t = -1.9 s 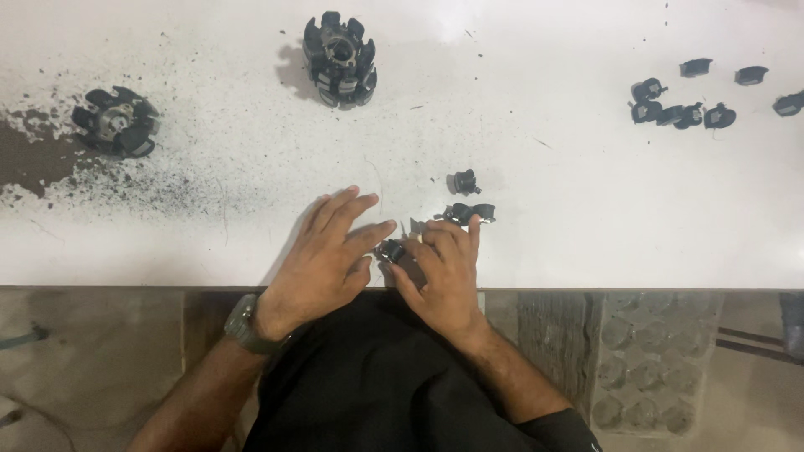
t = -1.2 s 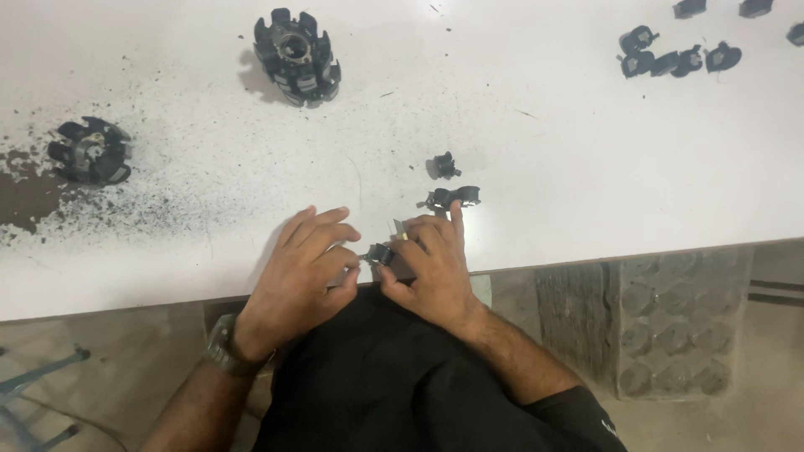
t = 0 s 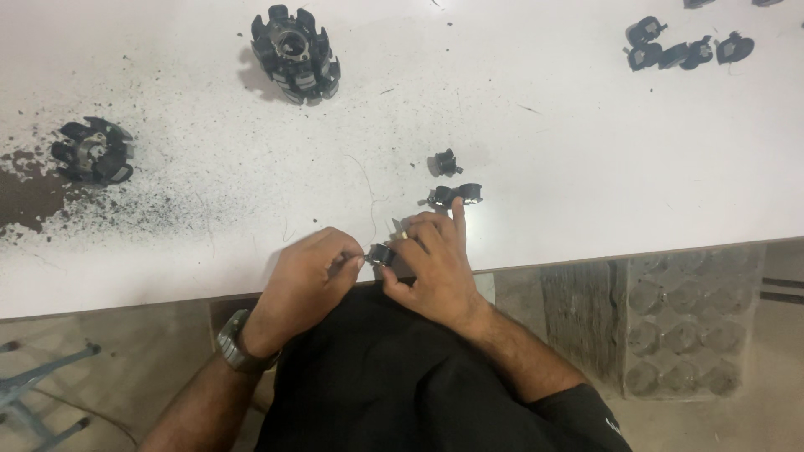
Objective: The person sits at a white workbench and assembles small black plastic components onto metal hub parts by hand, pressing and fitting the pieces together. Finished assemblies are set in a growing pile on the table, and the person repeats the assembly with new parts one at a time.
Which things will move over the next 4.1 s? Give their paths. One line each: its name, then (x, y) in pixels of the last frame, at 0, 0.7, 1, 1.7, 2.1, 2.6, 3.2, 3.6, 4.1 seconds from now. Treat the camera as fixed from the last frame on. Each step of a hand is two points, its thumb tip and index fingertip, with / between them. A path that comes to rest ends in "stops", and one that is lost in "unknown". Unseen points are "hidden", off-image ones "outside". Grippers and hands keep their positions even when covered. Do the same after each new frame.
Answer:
small blade with taped handle: (400, 231) (399, 290) (403, 291) (494, 113) (278, 339) (476, 203) (434, 220) (470, 209) (423, 231)
black stator core with metal hub: (291, 41) (291, 41) (291, 41) (291, 41) (291, 41) (291, 41) (291, 173) (389, 237) (389, 233)
black stator core with metal hub: (298, 63) (298, 63) (298, 63) (298, 63) (298, 63) (298, 63) (298, 185) (275, 181) (275, 181)
black stator core with metal hub: (304, 80) (304, 80) (304, 80) (304, 80) (304, 80) (304, 80) (302, 197) (277, 195) (277, 195)
left hand: (360, 259)/(358, 256) (370, 273)/(358, 271) (376, 275)/(365, 272) (276, 257)/(270, 247) (226, 33)/outside (298, 161)/(226, 69) (310, 221)/(278, 114) (409, 283)/(396, 191) (378, 243)/(367, 235)
right hand: (385, 270)/(390, 246) (392, 286)/(390, 276) (397, 284)/(391, 277) (495, 125)/(497, 104) (281, 342)/(289, 332) (467, 207)/(460, 207) (433, 228)/(436, 217) (464, 220)/(478, 199) (414, 231)/(422, 213)

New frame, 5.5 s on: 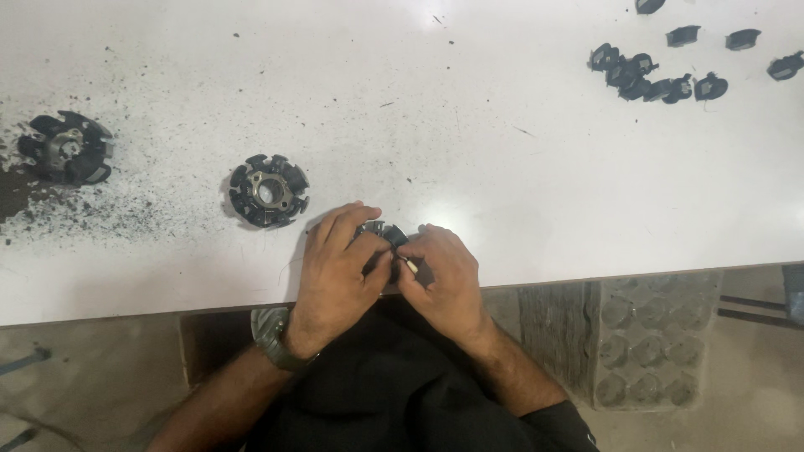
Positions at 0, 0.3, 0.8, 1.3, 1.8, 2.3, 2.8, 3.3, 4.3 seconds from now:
left hand: (386, 257)/(383, 246) (380, 253)/(373, 250) (375, 254)/(370, 253) (366, 248)/(364, 233) (366, 249)/(366, 234) (358, 257)/(359, 249) (364, 252)/(365, 241) (364, 260)/(361, 239) (364, 255)/(366, 244)

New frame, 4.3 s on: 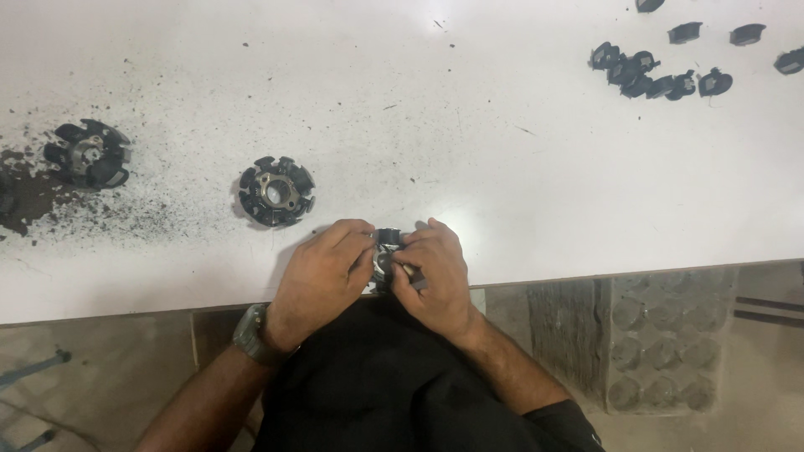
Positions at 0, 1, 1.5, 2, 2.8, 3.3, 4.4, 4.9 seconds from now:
small blade with taped handle: (407, 269) (431, 263) (474, 229) (423, 248) (412, 265) (409, 259) (418, 263) (420, 256)
black stator core with metal hub: (383, 260) (380, 287) (482, 226) (499, 185) stops
black stator core with metal hub: (276, 191) (276, 193) (372, 250) (378, 247) stops
left hand: (368, 252)/(369, 242) (313, 230)/(251, 166) (397, 280)/(371, 218) (359, 267)/(345, 267) (379, 254)/(375, 240) (388, 254)/(383, 244) (375, 255)/(361, 237) (378, 244)/(371, 223)
right hand: (395, 266)/(398, 256) (421, 255)/(424, 246) (470, 230)/(479, 222) (413, 245)/(418, 236) (403, 261)/(407, 250) (401, 258)/(404, 245) (409, 257)/(415, 248) (409, 249)/(414, 242)

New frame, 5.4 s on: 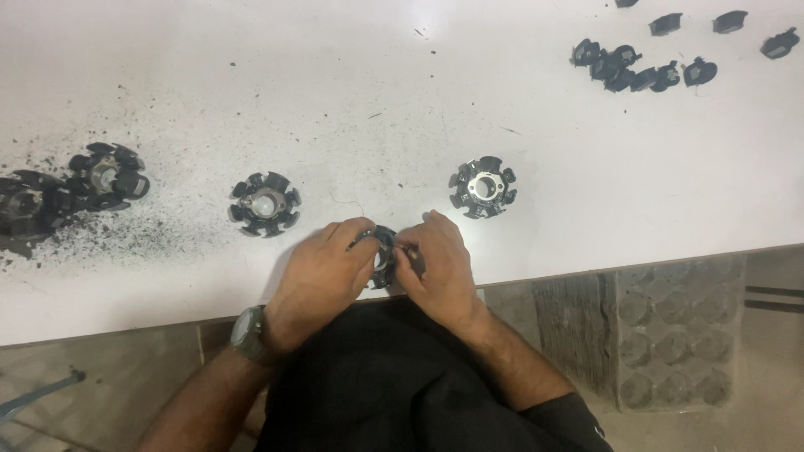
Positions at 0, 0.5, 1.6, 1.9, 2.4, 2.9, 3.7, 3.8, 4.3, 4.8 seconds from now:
small blade with taped handle: (410, 254) (399, 266) (497, 220) (407, 262) (400, 259) (405, 265) (393, 277) (394, 276) (388, 281) (397, 271)
black stator core with metal hub: (376, 256) (377, 259) (483, 217) stops
black stator core with metal hub: (264, 203) (264, 203) (330, 240) (366, 264) stops
left hand: (370, 257)/(370, 242) (363, 256)/(361, 244) (357, 272)/(318, 202) (387, 296)/(357, 250) (327, 292)/(321, 280) (366, 268)/(359, 260) (368, 263)/(362, 258) (364, 263)/(359, 260) (358, 264)/(356, 259) (359, 264)/(352, 251)
right hand: (398, 254)/(400, 243) (389, 266)/(389, 254) (488, 218)/(496, 210) (402, 261)/(406, 252) (392, 256)/(397, 246) (395, 263)/(401, 252) (385, 273)/(386, 261) (386, 274)/(387, 262) (381, 277)/(379, 269) (390, 264)/(390, 257)

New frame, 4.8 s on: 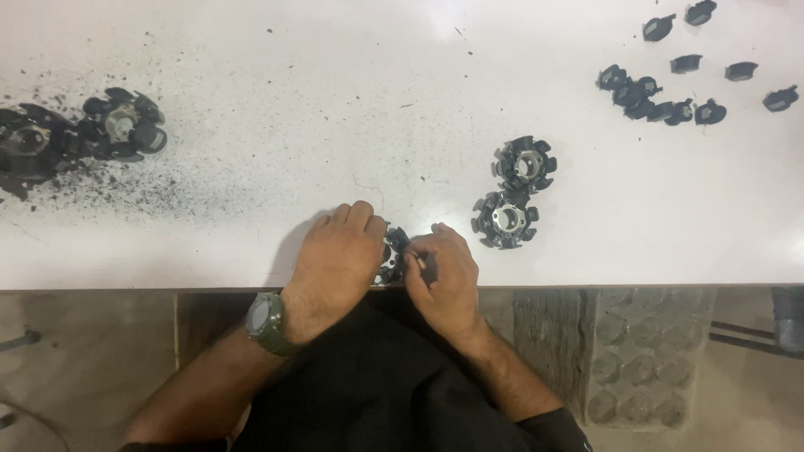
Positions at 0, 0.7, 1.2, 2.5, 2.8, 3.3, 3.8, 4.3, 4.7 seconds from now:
small blade with taped handle: (418, 261) (421, 255) (417, 261) (404, 280) (462, 254) (515, 219) (421, 253) (424, 259) (415, 267)
black stator core with metal hub: (505, 220) (505, 220) (505, 220) (505, 220) (505, 220) (554, 211) stops
black stator core with metal hub: (383, 254) (382, 252) (383, 258) (385, 264) (443, 242) (494, 218) stops
black stator core with metal hub: (123, 123) (123, 123) (123, 123) (123, 123) (121, 134) (302, 203) (381, 247) stops
left hand: (378, 250)/(374, 236) (377, 249)/(381, 236) (375, 251)/(378, 237) (378, 274)/(374, 259) (231, 149)/(161, 97) (321, 244)/(282, 160) (391, 256)/(380, 244) (387, 280)/(391, 259) (381, 255)/(379, 239)
right hand: (411, 254)/(414, 246) (411, 250)/(416, 240) (407, 257)/(412, 248) (398, 274)/(397, 264) (449, 245)/(455, 241) (514, 225)/(525, 218) (412, 248)/(419, 237) (411, 253)/(420, 242) (405, 265)/(410, 255)

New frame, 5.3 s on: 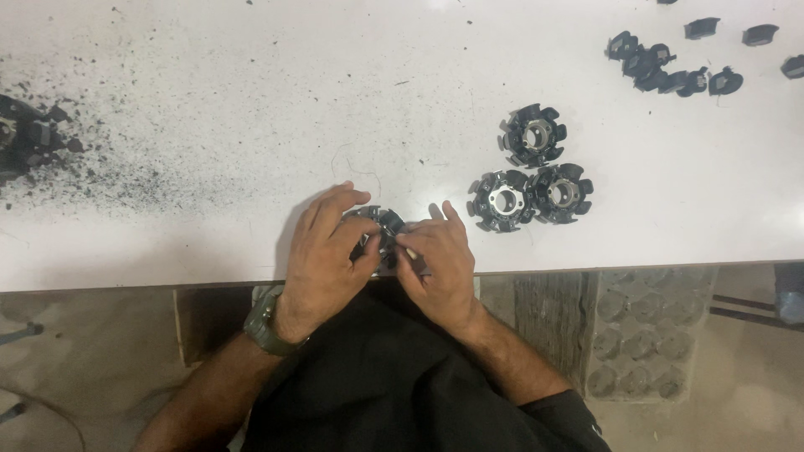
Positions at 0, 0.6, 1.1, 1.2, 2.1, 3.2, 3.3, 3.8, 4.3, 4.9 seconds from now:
small blade with taped handle: (410, 252) (407, 252) (402, 255) (402, 252) (408, 256) (399, 257) (418, 252) (507, 216) (494, 227) (427, 232)
black stator core with metal hub: (373, 239) (374, 238) (372, 240) (369, 240) (380, 245) (374, 251) (393, 245) (479, 211) (535, 189) (535, 189)
black stator core with metal hub: (10, 133) (10, 133) (10, 133) (10, 133) (10, 133) (10, 133) (10, 133) (130, 160) (348, 221) (383, 227)
left hand: (375, 240)/(374, 227) (377, 238)/(373, 229) (374, 239)/(371, 233) (373, 241)/(371, 234) (369, 233)/(369, 219) (356, 250)/(354, 240) (317, 225)/(303, 207) (163, 205)/(55, 108) (358, 263)/(332, 166) (393, 235)/(382, 230)
right hand: (399, 249)/(401, 239) (399, 249)/(401, 239) (396, 250)/(393, 241) (397, 251)/(397, 240) (397, 251)/(402, 242) (392, 253)/(394, 244) (407, 243)/(412, 238) (498, 212)/(509, 204) (493, 234)/(502, 230) (419, 231)/(426, 217)

